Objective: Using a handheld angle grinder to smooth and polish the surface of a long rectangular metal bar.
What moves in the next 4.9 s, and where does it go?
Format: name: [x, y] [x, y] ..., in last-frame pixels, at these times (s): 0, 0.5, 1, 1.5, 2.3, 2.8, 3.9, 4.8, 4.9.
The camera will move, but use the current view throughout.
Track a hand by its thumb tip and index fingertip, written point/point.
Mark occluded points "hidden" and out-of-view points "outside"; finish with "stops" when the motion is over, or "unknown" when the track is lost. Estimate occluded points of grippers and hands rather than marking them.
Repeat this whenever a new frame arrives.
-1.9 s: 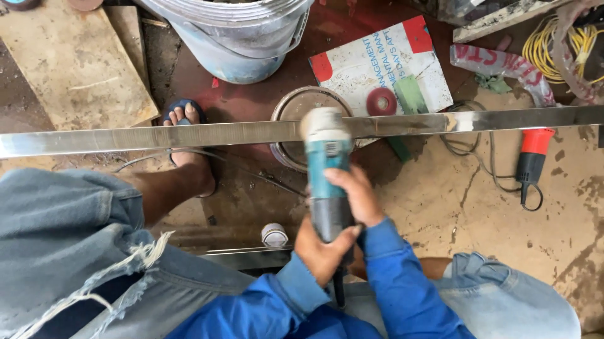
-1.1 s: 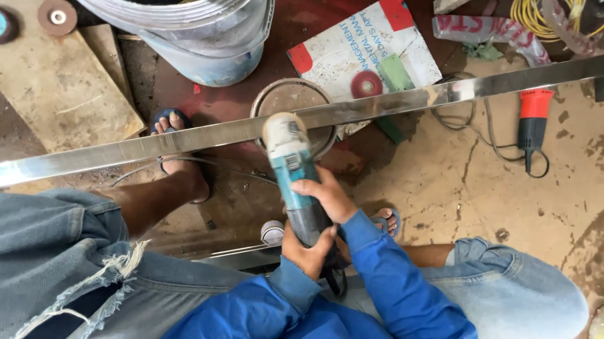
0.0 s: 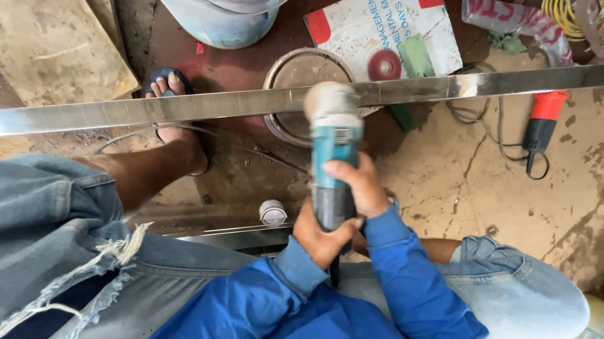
teal and black angle grinder: [335, 158] [328, 166] [336, 169] [309, 170] [325, 154] [316, 157] [306, 165] [365, 156] [386, 152]
left hand: [360, 221]/[332, 204] [355, 208]/[336, 208] [355, 211]/[339, 211] [344, 221]/[315, 212] [351, 214]/[308, 186] [345, 215]/[307, 191] [342, 201]/[320, 200] [382, 198]/[366, 190] [397, 192]/[382, 187]
right hand: [308, 166]/[317, 159] [303, 177]/[311, 162] [309, 175]/[320, 165] [287, 184]/[289, 169] [304, 165]/[311, 155] [286, 176]/[294, 161] [283, 168]/[289, 158] [362, 149]/[354, 147] [385, 143]/[371, 145]

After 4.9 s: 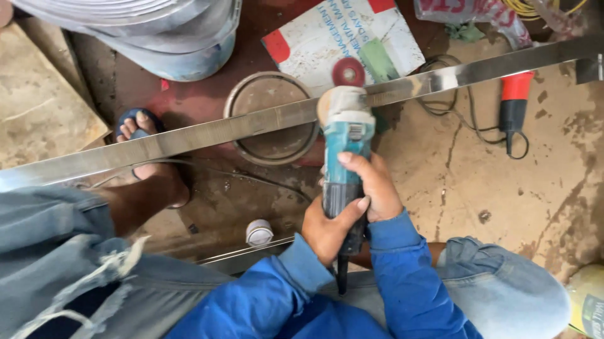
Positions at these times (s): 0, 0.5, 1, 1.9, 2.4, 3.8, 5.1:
teal and black angle grinder: [346, 163] [287, 185] [332, 176] [268, 190] [269, 189] [309, 169] [260, 187]
left hand: [362, 201]/[351, 197] [310, 227]/[308, 221] [350, 217]/[337, 213] [299, 230]/[285, 219] [300, 228]/[289, 214] [331, 205]/[321, 205] [274, 222]/[277, 212]
right hand: [341, 156]/[331, 159] [278, 192]/[275, 185] [312, 172]/[318, 167] [262, 201]/[257, 193] [264, 197]/[261, 189] [279, 175]/[291, 160] [245, 184]/[245, 176]

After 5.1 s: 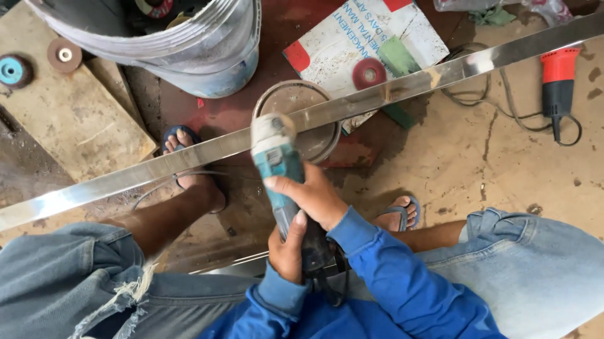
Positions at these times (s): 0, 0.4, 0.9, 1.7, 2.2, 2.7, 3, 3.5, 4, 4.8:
teal and black angle grinder: [285, 185] [336, 166] [337, 174] [347, 160] [373, 143] [367, 141] [366, 139] [360, 142] [336, 170] [366, 159]
left hand: [300, 216]/[304, 208] [359, 202]/[341, 197] [369, 200]/[349, 207] [361, 192]/[349, 196] [391, 184]/[380, 181] [392, 175]/[385, 178] [387, 170]/[383, 176] [384, 175]/[379, 181] [377, 203]/[348, 201] [389, 195]/[371, 193]
right hand: [270, 180]/[271, 174] [321, 158]/[325, 157] [321, 172]/[322, 167] [335, 152]/[338, 150] [345, 147]/[359, 141] [340, 148]/[354, 133] [341, 143]/[352, 129] [336, 146]/[345, 133] [312, 179]/[319, 163] [340, 156]/[352, 152]

